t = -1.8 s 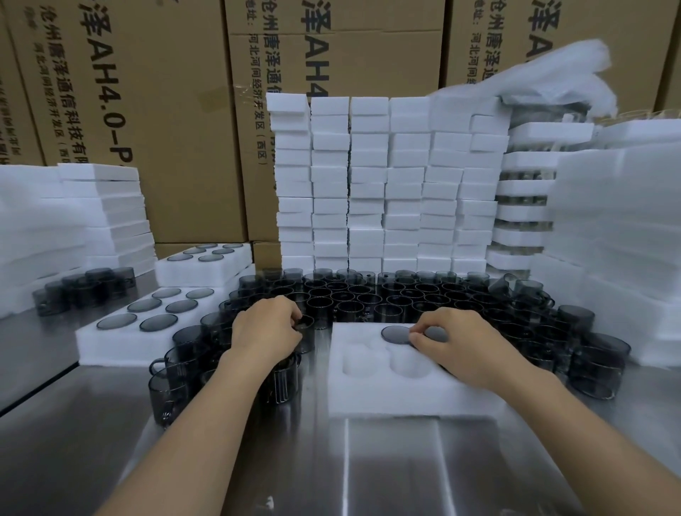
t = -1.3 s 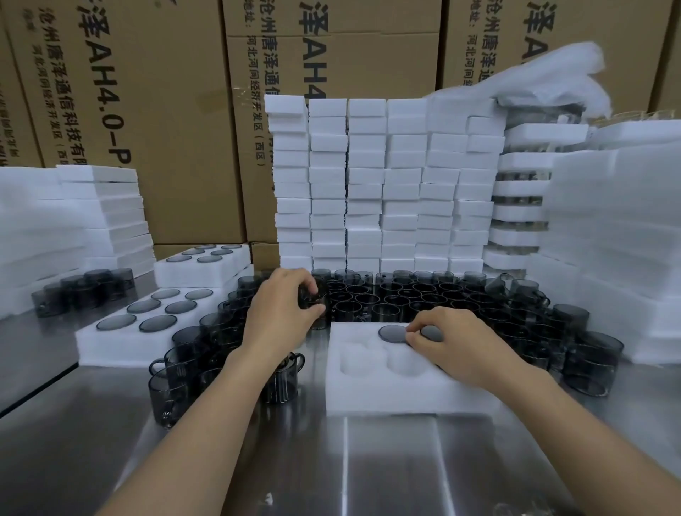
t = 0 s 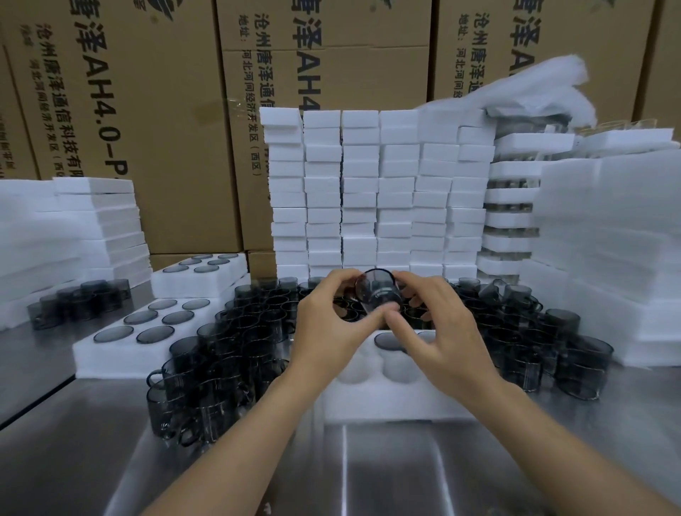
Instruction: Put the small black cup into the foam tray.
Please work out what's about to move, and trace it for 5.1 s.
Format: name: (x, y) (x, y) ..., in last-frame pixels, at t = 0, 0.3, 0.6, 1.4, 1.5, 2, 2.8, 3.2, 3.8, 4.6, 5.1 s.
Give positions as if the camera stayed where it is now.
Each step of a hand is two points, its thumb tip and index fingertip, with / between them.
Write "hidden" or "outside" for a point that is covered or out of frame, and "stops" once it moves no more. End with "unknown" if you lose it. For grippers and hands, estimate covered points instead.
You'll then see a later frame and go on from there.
small black glass cup: (378, 290) (373, 297) (371, 299) (393, 300) (395, 298) (392, 292) (398, 329) (400, 358) (397, 368) stops
small black glass cup: hidden hidden hidden hidden hidden hidden hidden hidden hidden (281, 386) (319, 314)
left hand: (392, 304)/(370, 280) (352, 268)/(388, 300) (353, 273)/(391, 310) (378, 279)/(398, 289) (379, 278)/(401, 288) (385, 286)/(393, 288) (371, 310)/(379, 306) (373, 326)/(376, 333) (372, 331)/(369, 339) (292, 365)/(287, 365) (315, 299)/(307, 307)
right hand: (392, 314)/(395, 274) (380, 327)/(388, 274) (380, 325)/(387, 278) (415, 292)/(393, 310) (418, 283)/(388, 297) (401, 293)/(395, 299) (403, 310)/(399, 320) (388, 351)/(392, 340) (384, 374)/(397, 361) (383, 372)/(395, 358) (377, 345)/(376, 323)

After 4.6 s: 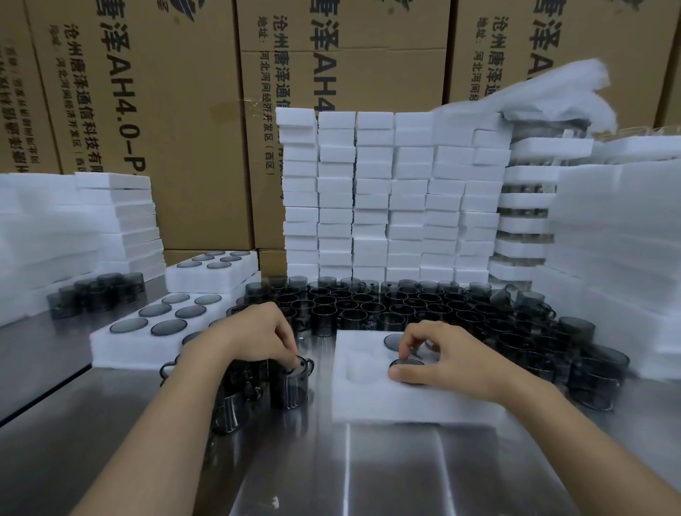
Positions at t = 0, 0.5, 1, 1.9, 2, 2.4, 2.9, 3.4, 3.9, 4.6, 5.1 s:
small black glass cup: (289, 383) (330, 312) (399, 297) (385, 301) (384, 301) (393, 302) (393, 290) (386, 296) (397, 291) (378, 314) (364, 330)
left hand: (301, 363)/(297, 362) (327, 297)/(319, 305) (382, 308)/(392, 277) (359, 280)/(393, 317) (359, 282)/(393, 317) (373, 274)/(396, 317) (362, 273)/(382, 290) (374, 277)/(386, 291) (375, 275)/(385, 286) (375, 297)/(371, 290) (355, 314)/(358, 295)
right hand: (393, 372)/(404, 360) (388, 346)/(387, 324) (392, 324)/(406, 274) (392, 326)/(403, 286) (390, 327)/(402, 288) (397, 330)/(404, 286) (393, 324)/(412, 290) (390, 316)/(401, 288) (413, 295)/(398, 315) (395, 314)/(391, 325) (388, 348)/(373, 336)

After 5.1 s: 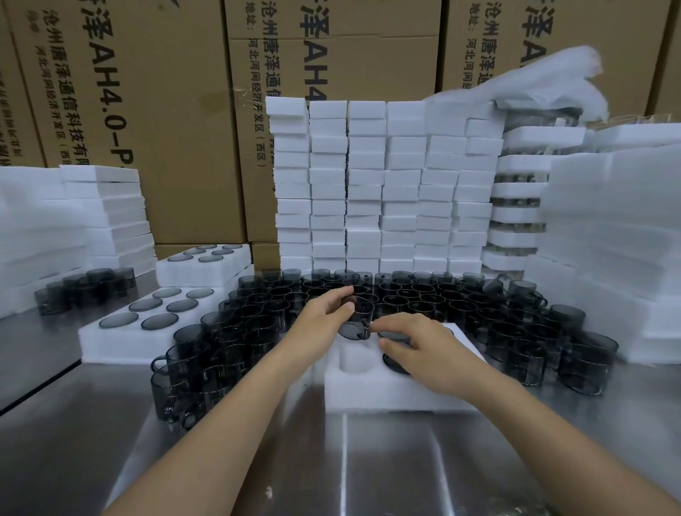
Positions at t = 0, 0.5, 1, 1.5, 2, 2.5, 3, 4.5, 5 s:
small black glass cup: hidden hidden hidden hidden hidden hidden hidden (377, 288) (389, 302)
left hand: (348, 304)/(351, 286) (352, 314)/(357, 297) (357, 320)/(356, 315) (360, 325)/(357, 303) (310, 316)/(311, 301) (309, 327)/(322, 307) (317, 325)/(304, 285) (385, 289)/(364, 265) (383, 321)/(389, 281)
right hand: (381, 338)/(366, 326) (383, 337)/(371, 323) (379, 344)/(364, 338) (371, 347)/(362, 348) (397, 325)/(388, 322) (394, 329)/(384, 321) (391, 329)/(382, 321) (388, 303)/(388, 276) (381, 311)/(390, 282)

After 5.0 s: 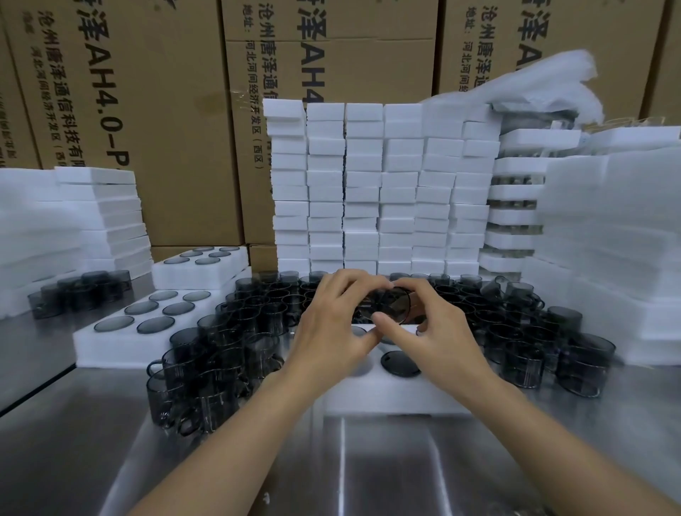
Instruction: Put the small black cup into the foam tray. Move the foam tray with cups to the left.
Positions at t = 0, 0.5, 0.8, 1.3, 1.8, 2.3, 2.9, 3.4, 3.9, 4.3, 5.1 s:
small black glass cup: (400, 364) (400, 364) (400, 364) (400, 364) (400, 364) (400, 364) (400, 364) (400, 364) (400, 364) (406, 352) (374, 237)
small black glass cup: (349, 335) (349, 335) (349, 335) (349, 335) (349, 335) (349, 335) (349, 335) (349, 335) (349, 335) (363, 316) (311, 231)
small black glass cup: (387, 304) (383, 305) (391, 302) (380, 305) (358, 337) (352, 351) (352, 357) (352, 363) (352, 363) (364, 340) (323, 255)
white foam tray with cups: (406, 373) (406, 373) (406, 373) (406, 373) (406, 373) (406, 373) (406, 373) (406, 373) (406, 371) (415, 361) (373, 253)
left hand: (382, 324)/(387, 283) (377, 326)/(382, 280) (374, 326)/(383, 277) (381, 330)/(373, 289) (317, 303)/(337, 288) (320, 301)/(336, 292) (329, 303)/(344, 301) (294, 285)/(310, 278) (345, 328)/(321, 354) (360, 309)/(338, 316) (328, 255)/(297, 225)
right hand: (379, 314)/(388, 285) (401, 294)/(383, 289) (408, 304)/(394, 280) (386, 305)/(393, 280) (364, 347)/(356, 307) (356, 357)/(348, 320) (342, 361)/(339, 336) (331, 381)/(331, 320) (437, 314)/(471, 339) (431, 318)/(478, 336) (508, 257)/(506, 284)

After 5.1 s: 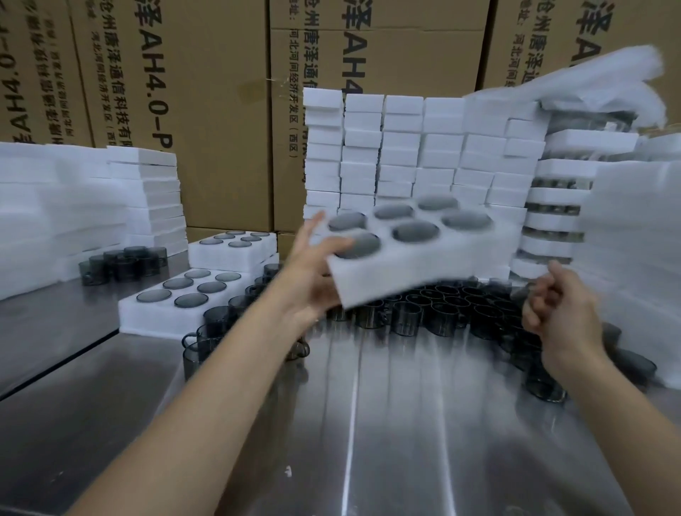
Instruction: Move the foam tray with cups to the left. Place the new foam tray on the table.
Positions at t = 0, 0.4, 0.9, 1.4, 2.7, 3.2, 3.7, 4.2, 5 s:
small black glass cup: (415, 231) (182, 206) (212, 250) (208, 255) stops
small black glass cup: (347, 221) (109, 221) (150, 251) (147, 258) (147, 266) stops
small black glass cup: (358, 246) (159, 230) (192, 262) (189, 265) (190, 271) stops
white foam tray with cups: (410, 247) (155, 220) (185, 265) (184, 270) (183, 278) stops
empty white foam tray: (642, 183) (642, 183) (642, 183) (642, 183) (642, 183) (642, 183) (642, 183) (642, 183) outside
left hand: (362, 246)/(331, 214) (149, 225)/(74, 218) (191, 255)/(123, 240) (181, 258)/(121, 250) (188, 267)/(117, 264) (195, 265)/(126, 259) (342, 309)/(348, 294) (372, 386)/(374, 353) (373, 386)/(374, 353)
right hand: (548, 262)/(543, 291) (501, 277)/(510, 306) (493, 281)/(502, 309) (485, 283)/(497, 314) (479, 288)/(493, 317) (469, 295)/(491, 325) (424, 361)/(445, 375) (454, 301)/(454, 301) (634, 157)/(640, 123)

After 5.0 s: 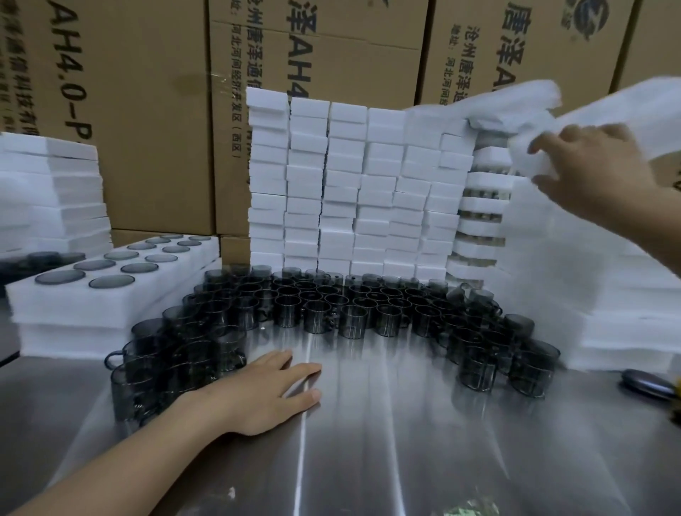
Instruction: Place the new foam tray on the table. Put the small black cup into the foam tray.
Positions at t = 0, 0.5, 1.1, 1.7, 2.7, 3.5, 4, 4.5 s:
empty white foam tray: (606, 128) (370, 348) (364, 358) stops
small black glass cup: (228, 349) (228, 349) (227, 353) (227, 357) (320, 298) (325, 311) (320, 322) (330, 326)
left hand: (321, 393)/(322, 359) (317, 394)/(313, 374) (266, 319)/(273, 337) (243, 352)/(239, 347) (315, 317)/(305, 272) (332, 344)/(320, 280) (327, 350)/(322, 288) (328, 351)/(323, 286)
right hand: (541, 176)/(544, 147) (277, 337)/(289, 311) (353, 383)/(331, 344) (324, 346)/(326, 316) (329, 330)/(330, 330) (334, 334)/(321, 360) (332, 359)/(320, 381) (354, 317)/(357, 340)

